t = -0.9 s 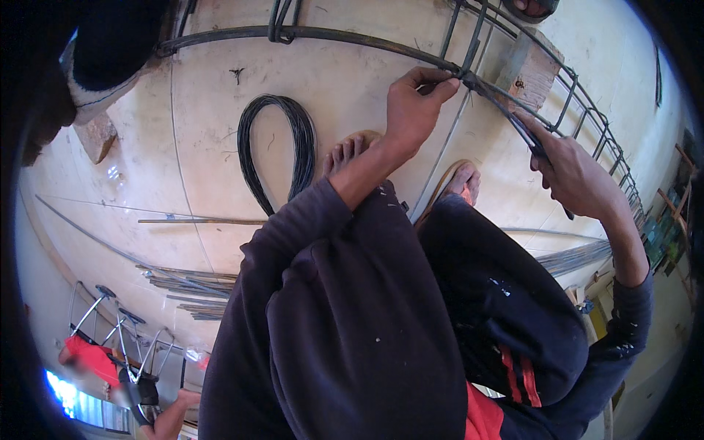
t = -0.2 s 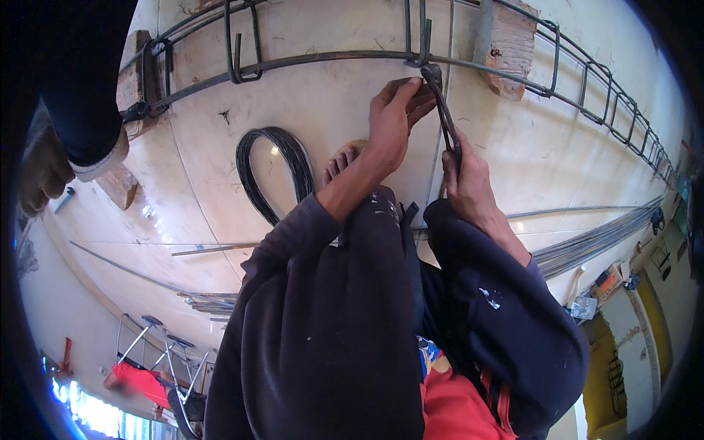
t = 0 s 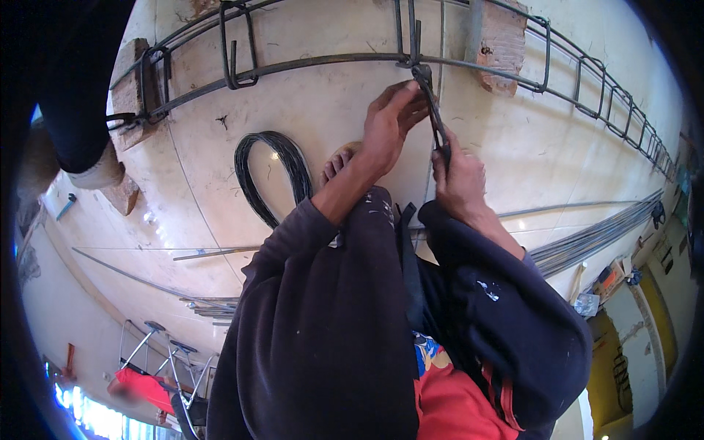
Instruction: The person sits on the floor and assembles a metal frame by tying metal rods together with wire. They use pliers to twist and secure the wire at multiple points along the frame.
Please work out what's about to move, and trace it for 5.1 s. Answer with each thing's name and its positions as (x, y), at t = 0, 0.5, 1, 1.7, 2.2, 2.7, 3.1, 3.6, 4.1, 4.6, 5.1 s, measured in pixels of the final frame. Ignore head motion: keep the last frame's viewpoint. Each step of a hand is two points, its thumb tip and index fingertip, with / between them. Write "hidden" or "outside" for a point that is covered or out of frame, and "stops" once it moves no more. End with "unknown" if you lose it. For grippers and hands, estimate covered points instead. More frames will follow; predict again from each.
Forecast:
long black metal pliers: (437, 121) (448, 139) (437, 127) (441, 131) (435, 132) (445, 137) (448, 138) (444, 132) (458, 129) (466, 124) (474, 128)
left hand: (407, 86)/(418, 84) (459, 84)/(463, 100) (468, 102)/(441, 107) (463, 93)/(453, 104) (452, 104)/(436, 121) (468, 94)/(453, 113) (467, 96)/(451, 105) (461, 99)/(447, 105) (468, 89)/(461, 104) (475, 82)/(456, 103) (478, 84)/(479, 107)
right hand: (439, 155)/(441, 126) (458, 157)/(443, 164) (419, 166)/(431, 152) (449, 161)/(452, 140) (432, 155)/(427, 151) (464, 144)/(439, 163) (450, 184)/(463, 158) (446, 167)/(459, 140) (479, 152)/(462, 174) (475, 174)/(493, 141) (506, 147)/(484, 170)

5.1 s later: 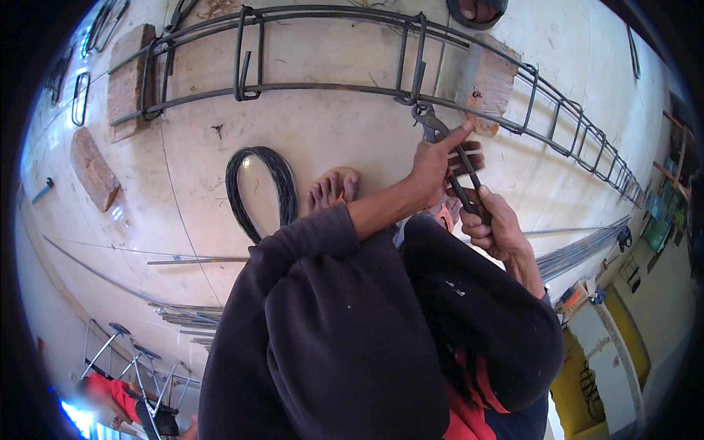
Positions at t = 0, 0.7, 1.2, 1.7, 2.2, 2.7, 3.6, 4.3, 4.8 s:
long black metal pliers: (456, 163) (457, 160) (458, 166) (447, 166) (453, 157) (460, 163) (444, 172) (437, 160) (430, 162)
left hand: (466, 123)/(463, 144) (476, 121)/(460, 142) (470, 117)/(450, 143) (468, 124)/(455, 140) (456, 109)/(444, 120) (457, 132)/(448, 134) (445, 172)/(446, 164) (328, 144)/(321, 136) (286, 195)/(251, 181)
right hand: (483, 182)/(461, 200) (462, 208)/(474, 179) (467, 214)/(477, 185) (473, 195)/(449, 215) (481, 187)/(462, 200) (486, 198)/(463, 196) (447, 214)/(453, 186) (460, 192)/(454, 171) (453, 188)/(457, 169)

